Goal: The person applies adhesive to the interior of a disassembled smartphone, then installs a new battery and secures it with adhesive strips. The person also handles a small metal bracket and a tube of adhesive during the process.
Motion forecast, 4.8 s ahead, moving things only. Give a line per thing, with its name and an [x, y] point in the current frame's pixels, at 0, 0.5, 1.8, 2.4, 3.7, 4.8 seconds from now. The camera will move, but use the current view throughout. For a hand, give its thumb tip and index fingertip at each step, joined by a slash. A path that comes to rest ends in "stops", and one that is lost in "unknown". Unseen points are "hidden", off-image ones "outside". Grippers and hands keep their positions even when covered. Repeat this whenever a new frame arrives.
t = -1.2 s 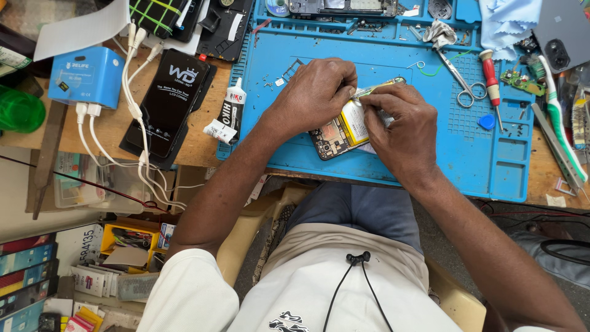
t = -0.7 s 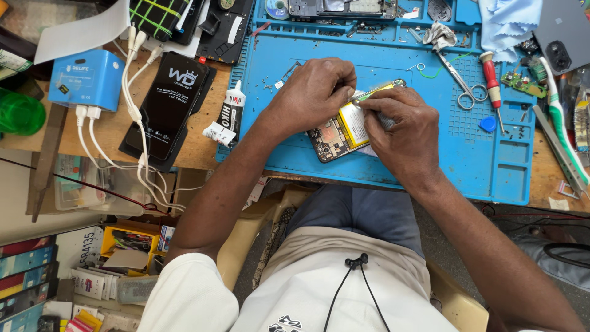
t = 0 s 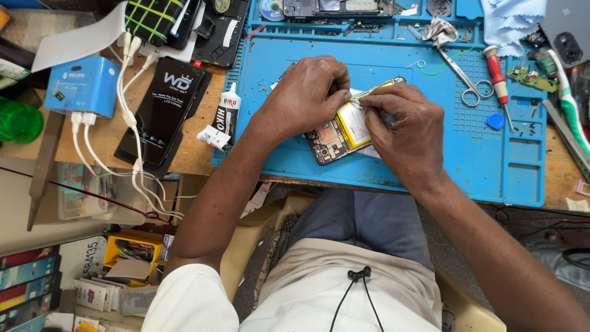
right hand: [369, 109]/[363, 100] [368, 107]/[363, 99] [366, 109]/[359, 99] [369, 105]/[361, 96] [365, 106]/[359, 90] [359, 107]/[353, 92]

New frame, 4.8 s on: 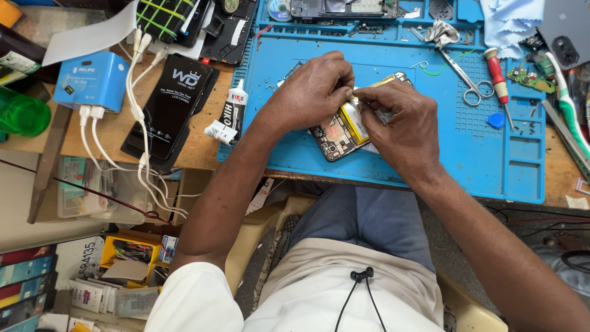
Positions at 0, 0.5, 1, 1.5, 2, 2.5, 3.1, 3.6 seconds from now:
purple and white packet: [371, 148] [371, 148] [371, 148] [371, 148] [361, 135] [366, 137] stops
clear adhesive strip liner: [354, 97] [354, 94] [365, 80] [317, 30] [343, 58] [370, 87] [374, 91] [362, 86]
left hand: [348, 90]/[344, 90] [347, 90]/[343, 90] [350, 82]/[343, 83] [313, 89]/[315, 44] [328, 142]/[345, 85] [343, 143]/[357, 99] [342, 148]/[357, 106] [347, 149]/[353, 107]
right hand: [362, 107]/[357, 92] [362, 108]/[356, 93] [368, 107]/[364, 90] [496, 137]/[484, 117] [389, 153]/[391, 98] [363, 160]/[370, 106] [367, 172]/[375, 102] [360, 168]/[365, 112]

